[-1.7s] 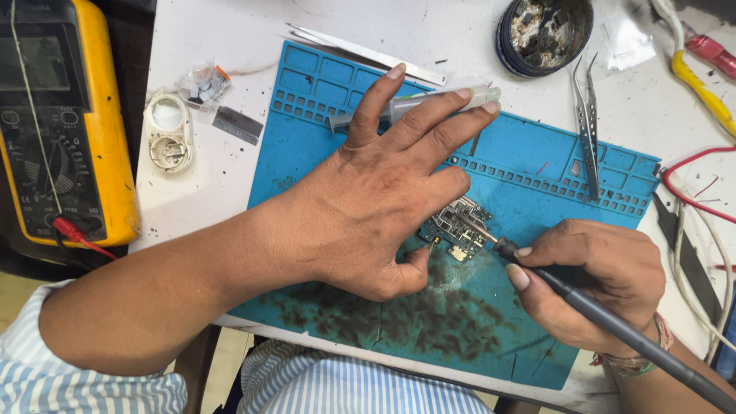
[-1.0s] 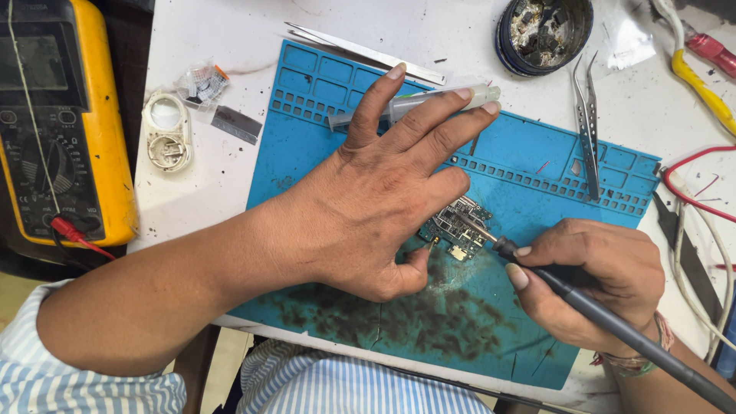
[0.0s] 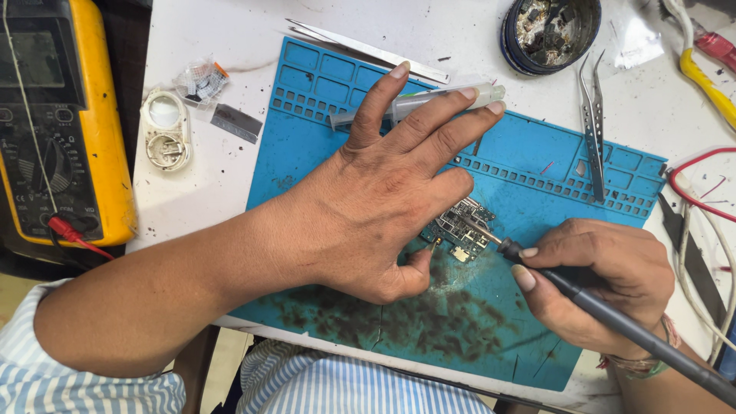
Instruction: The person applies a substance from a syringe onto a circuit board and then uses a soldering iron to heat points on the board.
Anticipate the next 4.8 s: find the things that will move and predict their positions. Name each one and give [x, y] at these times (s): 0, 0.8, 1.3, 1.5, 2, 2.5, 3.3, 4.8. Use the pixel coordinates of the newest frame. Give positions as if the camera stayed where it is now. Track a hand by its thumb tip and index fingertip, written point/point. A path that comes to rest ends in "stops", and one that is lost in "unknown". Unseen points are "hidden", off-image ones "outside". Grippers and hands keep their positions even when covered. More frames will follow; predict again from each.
soldering iron with dark gray handle: [608, 315] [608, 314] [606, 314] [608, 317] [617, 317] [622, 320] [628, 327] [609, 323]
left hand: [416, 262]/[439, 198] [416, 264]/[440, 197] [415, 260]/[440, 196] [415, 259]/[440, 196] [409, 260]/[439, 195] [418, 260]/[431, 192] [417, 270]/[446, 201] [425, 265]/[455, 185]
right hand: [523, 262]/[536, 254] [526, 262]/[540, 253] [521, 262]/[536, 254] [524, 263]/[539, 255] [538, 260]/[551, 255] [546, 260]/[559, 257] [552, 270]/[569, 275] [533, 271]/[549, 270]

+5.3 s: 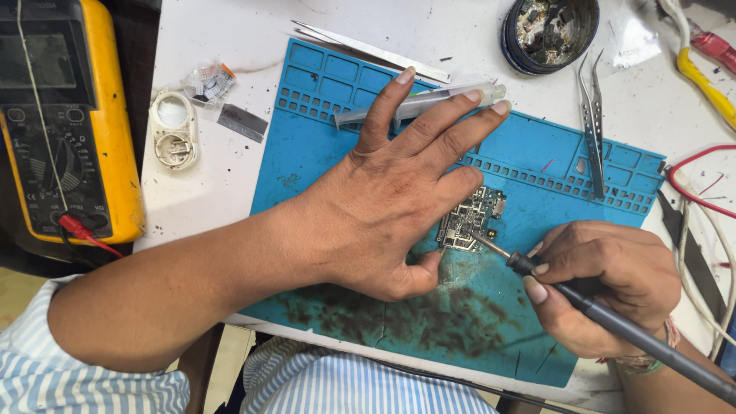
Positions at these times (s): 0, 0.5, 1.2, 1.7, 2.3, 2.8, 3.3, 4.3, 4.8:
soldering iron with dark gray handle: [614, 323] [610, 319] [613, 320] [618, 328] [625, 335] [630, 326] [616, 323] [623, 328] [626, 328]

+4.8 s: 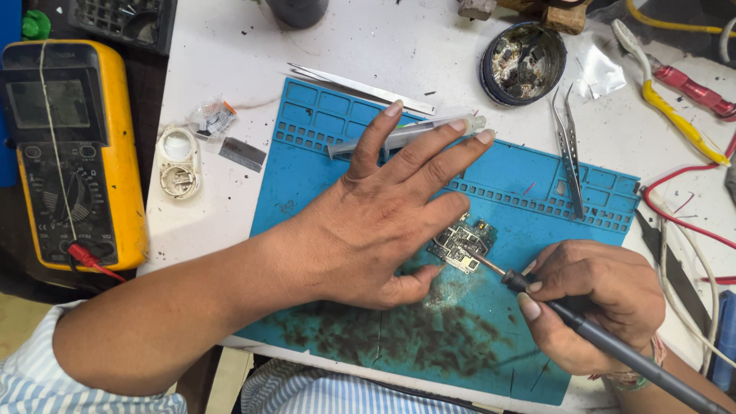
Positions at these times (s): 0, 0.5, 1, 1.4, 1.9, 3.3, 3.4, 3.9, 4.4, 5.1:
soldering iron with dark gray handle: [606, 343] [603, 338] [598, 330] stops

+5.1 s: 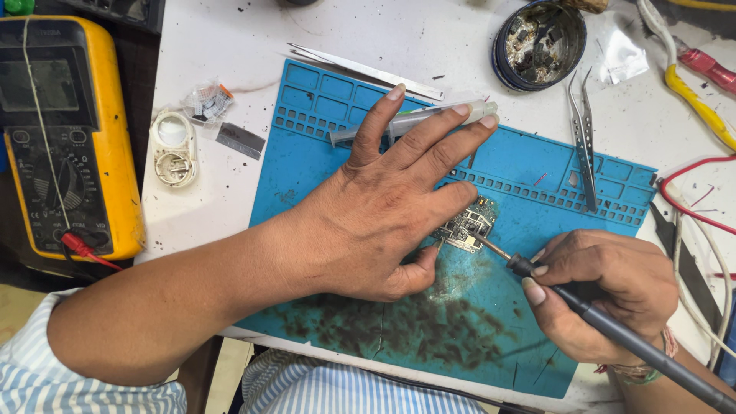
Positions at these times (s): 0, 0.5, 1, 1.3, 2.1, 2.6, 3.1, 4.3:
soldering iron with dark gray handle: [611, 327] [613, 329] [629, 331] [613, 336] [608, 325] [606, 321] [605, 321] [608, 326]
left hand: [428, 255]/[457, 204] [430, 256]/[454, 204] [449, 263]/[433, 197] [422, 274]/[456, 207] [422, 269]/[453, 203] stops
right hand: [535, 273]/[549, 274] [535, 276]/[552, 274] [557, 267]/[572, 267] [536, 279]/[553, 274] [534, 272]/[555, 265] stops

